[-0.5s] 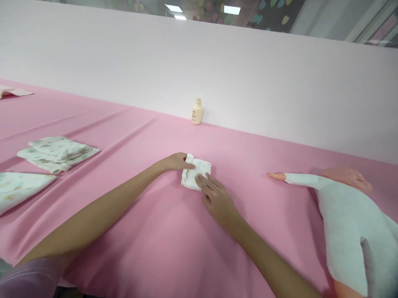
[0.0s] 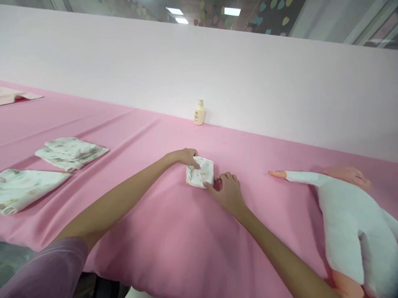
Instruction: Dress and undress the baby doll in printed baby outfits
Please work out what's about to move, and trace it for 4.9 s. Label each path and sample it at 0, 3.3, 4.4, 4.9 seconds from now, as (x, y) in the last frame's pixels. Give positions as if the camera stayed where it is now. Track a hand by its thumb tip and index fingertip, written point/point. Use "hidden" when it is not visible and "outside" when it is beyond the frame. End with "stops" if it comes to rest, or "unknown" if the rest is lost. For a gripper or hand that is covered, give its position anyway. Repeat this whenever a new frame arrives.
small white baby garment with pastel print: (200, 172) hidden (13, 189) (13, 189)
white baby shirt with green print: (71, 148) (71, 148) (63, 131) (179, 166)

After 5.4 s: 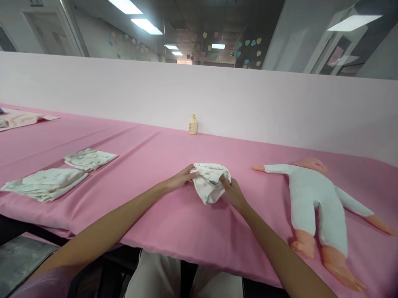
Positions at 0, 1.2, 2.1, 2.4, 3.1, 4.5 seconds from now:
white baby shirt with green print: (210, 180) (209, 183) (206, 188) (204, 202) (205, 202) (197, 202)
left hand: (201, 170)/(207, 168) (197, 168)/(198, 167) (185, 190)/(189, 175) (183, 202)/(200, 178) (192, 184)/(193, 181) (166, 214)/(168, 211)
right hand: (219, 172)/(213, 177) (221, 180)/(220, 176) (218, 213)/(215, 210) (222, 236)/(212, 236) (222, 240)/(213, 240) (214, 239)/(214, 240)

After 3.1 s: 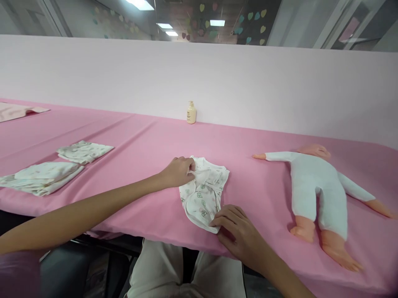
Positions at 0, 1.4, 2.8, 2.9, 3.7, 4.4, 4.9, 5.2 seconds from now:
white baby shirt with green print: (204, 192) (196, 192) (196, 196) (196, 195) (205, 156) (207, 158) (203, 157) (203, 158)
left hand: (191, 174)/(191, 171) (165, 205)/(167, 202) (189, 162)/(190, 162) (190, 161)/(190, 162) (200, 141)/(198, 137) (214, 150)/(210, 148) (185, 126)/(184, 129) (165, 136)/(163, 139)
right hand: (221, 228)/(213, 229) (214, 227)/(214, 228) (214, 171)/(221, 166) (215, 172)/(224, 170) (215, 146)/(217, 144) (219, 148)/(222, 146) (208, 148)/(208, 148) (192, 147)/(194, 145)

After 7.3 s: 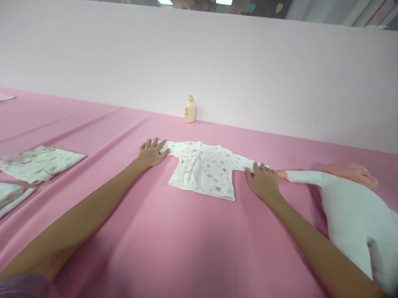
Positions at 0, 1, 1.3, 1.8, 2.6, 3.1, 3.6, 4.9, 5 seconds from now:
left hand: (169, 149)/(165, 140) (192, 182)/(191, 174) (191, 187)/(192, 184) (189, 179)/(192, 182) (179, 172)/(182, 158) (178, 171)/(181, 158) (210, 191)/(212, 186) (208, 190)/(212, 192) (206, 189)/(208, 190)
right hand: (247, 167)/(255, 162) (208, 149)/(210, 149) (197, 153)/(204, 151) (198, 148)/(203, 147) (210, 158)/(213, 149) (211, 159)/(213, 149) (211, 158)/(210, 151) (214, 154)/(212, 153) (213, 155)/(211, 152)

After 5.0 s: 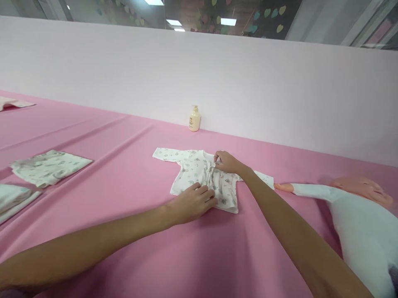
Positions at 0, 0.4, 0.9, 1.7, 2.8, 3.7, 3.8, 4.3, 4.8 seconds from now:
left hand: (208, 200)/(211, 201) (202, 195)/(206, 199) (206, 207)/(211, 200) (207, 215)/(218, 202) (179, 155)/(177, 151) (175, 181)/(172, 186) (163, 180)/(159, 185) (151, 174)/(146, 180) (187, 161)/(185, 156)
right hand: (216, 164)/(214, 162) (215, 160)/(215, 161) (217, 159)/(215, 153) (219, 166)/(222, 156) (231, 160)/(230, 156) (193, 146)/(200, 149) (189, 143)/(194, 148) (195, 148)/(193, 147) (218, 156)/(219, 154)

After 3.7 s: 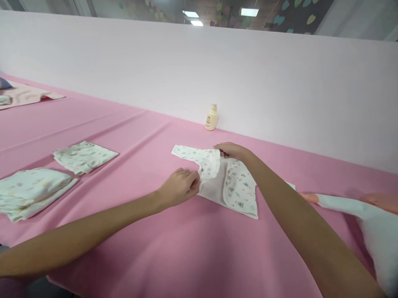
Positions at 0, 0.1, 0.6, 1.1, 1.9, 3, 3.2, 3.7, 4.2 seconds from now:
white baby shirt with green print: (226, 180) (226, 180) (218, 181) (221, 181) (223, 181) (228, 180) (227, 181) (220, 180) (220, 180)
left hand: (197, 181)/(194, 185) (185, 179)/(181, 184) (173, 171)/(167, 177) (206, 161)/(204, 156) (202, 157)/(198, 153) (221, 187)/(215, 184) (203, 175)/(196, 174) (180, 160)/(178, 155) (180, 149)/(177, 145)
right hand: (212, 147)/(218, 150) (208, 144)/(213, 148) (213, 148)/(211, 148) (236, 158)/(237, 156) (222, 154)/(223, 151) (223, 151)/(226, 153) (217, 150)/(219, 152) (218, 149)/(217, 154) (216, 150)/(217, 155)

